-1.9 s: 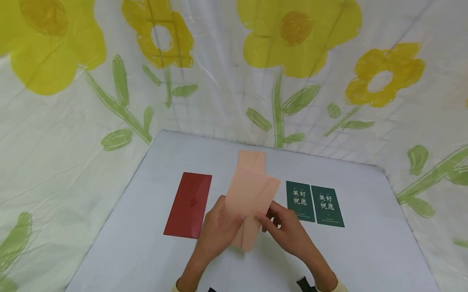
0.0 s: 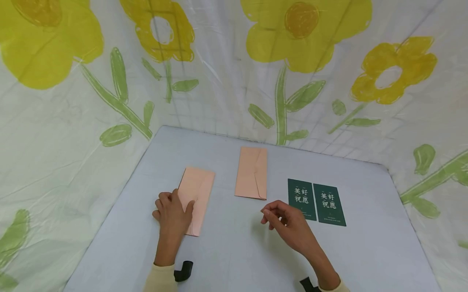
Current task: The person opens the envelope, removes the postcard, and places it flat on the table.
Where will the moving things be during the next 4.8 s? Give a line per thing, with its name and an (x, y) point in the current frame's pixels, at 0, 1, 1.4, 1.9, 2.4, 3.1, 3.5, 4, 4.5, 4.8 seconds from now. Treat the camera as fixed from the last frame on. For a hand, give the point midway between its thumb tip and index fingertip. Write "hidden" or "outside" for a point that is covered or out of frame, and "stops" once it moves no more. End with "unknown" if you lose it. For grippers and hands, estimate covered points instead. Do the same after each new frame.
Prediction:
pink envelope: (252, 173) (252, 173) (252, 173) (246, 172) (247, 172) (245, 179) (248, 210) hidden hidden hidden
left hand: (183, 196) (182, 196) (182, 196) (182, 196) (179, 193) (216, 187) (229, 190) (238, 200) (244, 205) (246, 207)
right hand: (260, 213) (271, 183) (261, 184) (261, 185) (262, 183) (266, 194) (266, 212) (266, 224) (266, 206) (266, 200)

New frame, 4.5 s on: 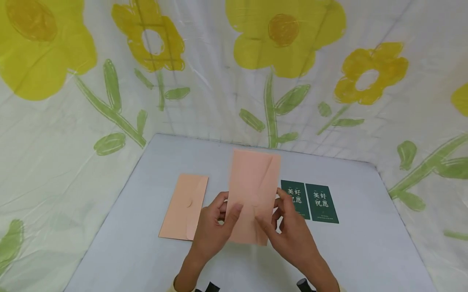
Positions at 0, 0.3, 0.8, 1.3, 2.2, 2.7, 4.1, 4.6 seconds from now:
pink envelope: (253, 196) (254, 197) (252, 198) (251, 199) (243, 200) (243, 198) (244, 198) (239, 198)
left hand: (238, 204) (240, 206) (240, 208) (238, 208) (227, 204) (228, 205) (233, 207) (228, 207)
right hand: (260, 204) (259, 198) (259, 199) (261, 202) (285, 206) (267, 205) (265, 208) (279, 205)

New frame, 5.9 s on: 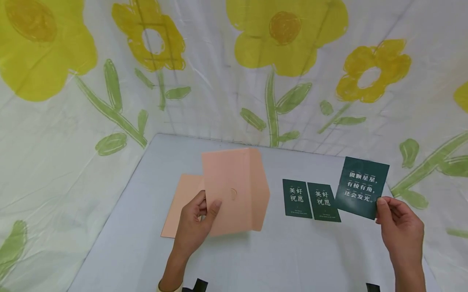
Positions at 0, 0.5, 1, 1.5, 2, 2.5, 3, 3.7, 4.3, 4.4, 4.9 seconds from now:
pink envelope: hidden (231, 193) (230, 192) (230, 193) (230, 193) (229, 193) (229, 193) (236, 195) (247, 198) (248, 199) (247, 205)
green postcard with three lines of text: hidden (363, 197) (356, 203) (353, 203) stops

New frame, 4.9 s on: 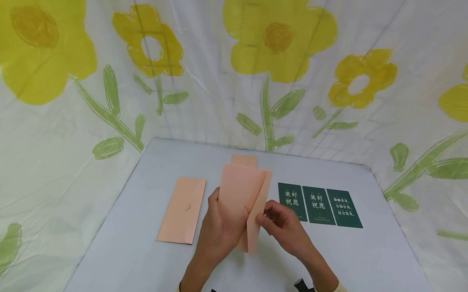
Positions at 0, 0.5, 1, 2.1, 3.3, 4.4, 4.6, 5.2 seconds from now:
pink envelope: (243, 208) (242, 211) (242, 209) (215, 208) (186, 199) (179, 206) stops
pink envelope: (244, 161) (244, 161) (244, 161) (244, 161) (244, 161) (244, 161) (236, 173) (233, 173)
left hand: (233, 202) (233, 204) (233, 205) (207, 202) (175, 195) (178, 201) stops
right hand: (255, 217) (254, 216) (251, 213) (228, 220) (252, 210) (250, 189) (250, 188) (249, 183)

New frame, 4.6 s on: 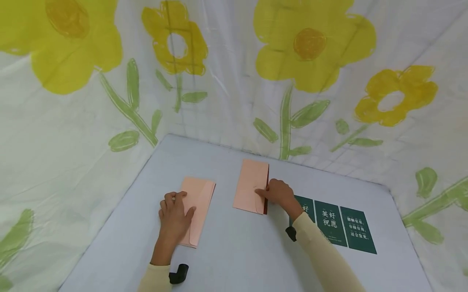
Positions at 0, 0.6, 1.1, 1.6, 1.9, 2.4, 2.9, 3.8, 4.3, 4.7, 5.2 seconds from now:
pink envelope: (252, 187) (249, 187) (232, 190) hidden hidden hidden hidden hidden hidden hidden hidden
left hand: (187, 201) (189, 199) (211, 192) (236, 201) (244, 209) (249, 213) (248, 215) (238, 209) (239, 210) (240, 213) (243, 215)
right hand: (260, 195) (260, 190) (257, 193) (264, 217) (270, 222) (266, 217) (266, 218) (288, 222) (298, 219) (285, 221) (271, 226)

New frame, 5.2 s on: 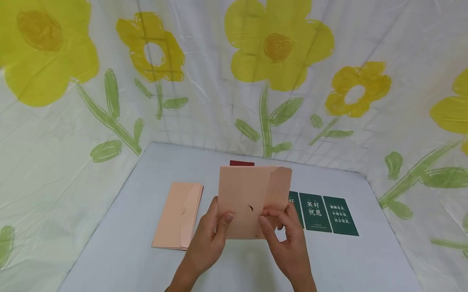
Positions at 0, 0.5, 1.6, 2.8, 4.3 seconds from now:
pink envelope: (245, 202) (244, 202) (223, 195) stops
green postcard with four lines of text: hidden (265, 210) (301, 215) (297, 253) (295, 253)
left hand: (231, 208) (231, 209) (210, 203) (208, 200) (210, 205)
right hand: (258, 217) (261, 218) (314, 218) (307, 254) (307, 253)

